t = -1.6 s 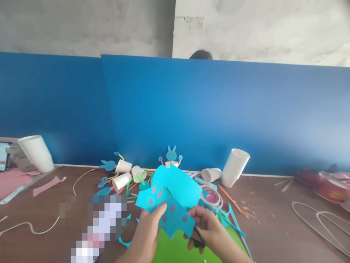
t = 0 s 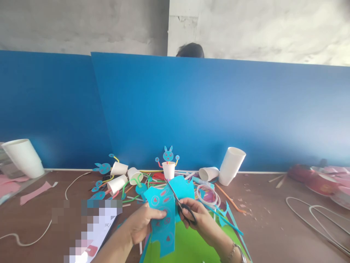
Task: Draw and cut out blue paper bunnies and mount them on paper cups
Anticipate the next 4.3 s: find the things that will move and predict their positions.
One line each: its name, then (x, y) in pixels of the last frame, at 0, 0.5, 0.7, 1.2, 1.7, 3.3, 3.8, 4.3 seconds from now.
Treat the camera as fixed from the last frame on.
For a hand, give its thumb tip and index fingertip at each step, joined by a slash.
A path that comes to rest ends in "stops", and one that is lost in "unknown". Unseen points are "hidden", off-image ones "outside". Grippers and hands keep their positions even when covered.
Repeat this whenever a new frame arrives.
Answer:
black-handled scissors: (180, 206) (183, 207) (189, 203) (190, 205) (176, 218) (180, 219) stops
blue paper with red bunny drawings: (162, 216) (162, 221) (164, 209) (159, 203) (148, 203) (154, 215) (154, 215) hidden
left hand: (170, 212)/(172, 205) (169, 219)/(172, 210) (167, 204)/(168, 199) (178, 211)/(178, 214) (166, 201)/(165, 202) (171, 214)/(165, 210) (172, 216)/(169, 213) unknown
right hand: (181, 208)/(178, 206) (185, 209)/(182, 207) (191, 208)/(182, 202) (177, 209)/(181, 201) (168, 228)/(167, 222) (175, 221)/(172, 217) stops

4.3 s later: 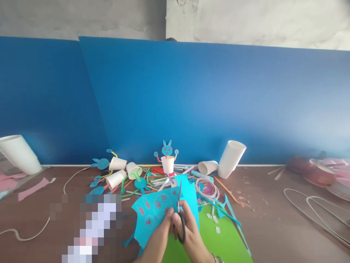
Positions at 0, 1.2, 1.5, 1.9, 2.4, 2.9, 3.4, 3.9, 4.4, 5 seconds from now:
blue paper with red bunny drawings: hidden (152, 199) (149, 202) (150, 202) (149, 198) (149, 196) (149, 195) (150, 192) stops

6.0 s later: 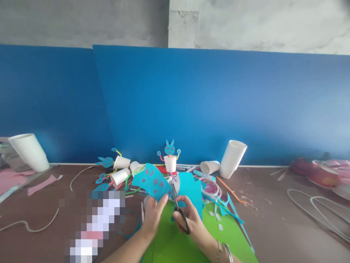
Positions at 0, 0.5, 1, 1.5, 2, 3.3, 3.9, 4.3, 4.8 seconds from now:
blue paper with red bunny drawings: (152, 182) (155, 180) (156, 179) (159, 178) (161, 177) (169, 175) (173, 176) (175, 177) (180, 178)
left hand: (168, 194)/(169, 196) (170, 194)/(170, 193) (170, 194)/(170, 193) (170, 194)/(170, 197) (170, 194)/(172, 193) (167, 194)/(168, 199) (170, 197)/(171, 191) stops

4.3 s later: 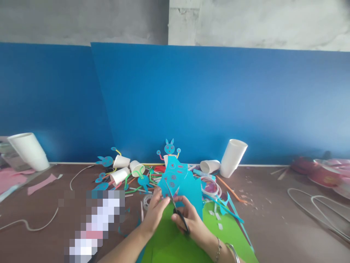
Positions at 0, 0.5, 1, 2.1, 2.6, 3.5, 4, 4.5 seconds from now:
blue paper with red bunny drawings: (175, 176) (180, 177) (181, 179) (184, 182) (185, 187) (187, 194) (188, 196) (180, 185)
left hand: (170, 196)/(173, 189) (168, 194)/(172, 188) (168, 194)/(171, 189) (166, 193)/(170, 191) (165, 192)/(168, 193) (168, 194)/(170, 187) (168, 194)/(170, 188) (164, 189)/(163, 196)
right hand: (172, 215)/(173, 204) (172, 214)/(173, 204) (172, 214)/(173, 205) (173, 215)/(173, 205) (172, 215)/(171, 204) (171, 216)/(177, 219) (172, 216)/(178, 222) (170, 216)/(166, 218)

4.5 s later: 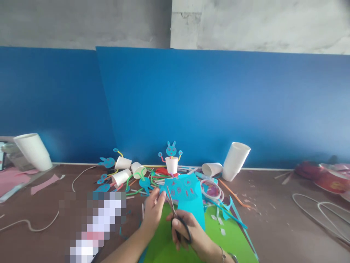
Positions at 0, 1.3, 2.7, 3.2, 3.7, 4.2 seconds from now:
black-handled scissors: (174, 213) (180, 210) stops
blue paper with red bunny drawings: (182, 188) (190, 198) (190, 201) (190, 201) (190, 200) (190, 197)
left hand: (166, 192)/(165, 199) (174, 201)/(180, 199) (172, 199)/(180, 196) (171, 198)/(174, 205) (169, 199)/(170, 206) (167, 199)/(168, 206)
right hand: (172, 219)/(168, 221) (178, 219)/(176, 218) (181, 219)/(178, 217) (181, 218)/(178, 218) (181, 220)/(179, 219) (179, 225)/(179, 222)

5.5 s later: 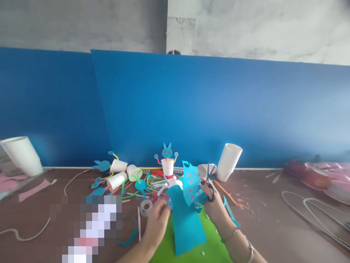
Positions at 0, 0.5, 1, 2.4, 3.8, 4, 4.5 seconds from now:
black-handled scissors: (209, 184) (201, 189) (187, 201) (179, 207) (185, 211) stops
blue paper with red bunny drawings: (191, 183) (184, 189) hidden (161, 191) (166, 199) stops
plain blue paper offcut: (186, 225) (199, 246) stops
small round blue paper paw cutout: (170, 205) (173, 227) stops
left hand: (171, 206)/(170, 214) (173, 229)/(170, 229) unknown
right hand: (199, 185)/(200, 180) (192, 189)/(195, 184) (179, 201)/(179, 198) (171, 214)/(174, 212) (173, 219)/(174, 211) (173, 218)/(175, 212) (174, 219)/(176, 214)

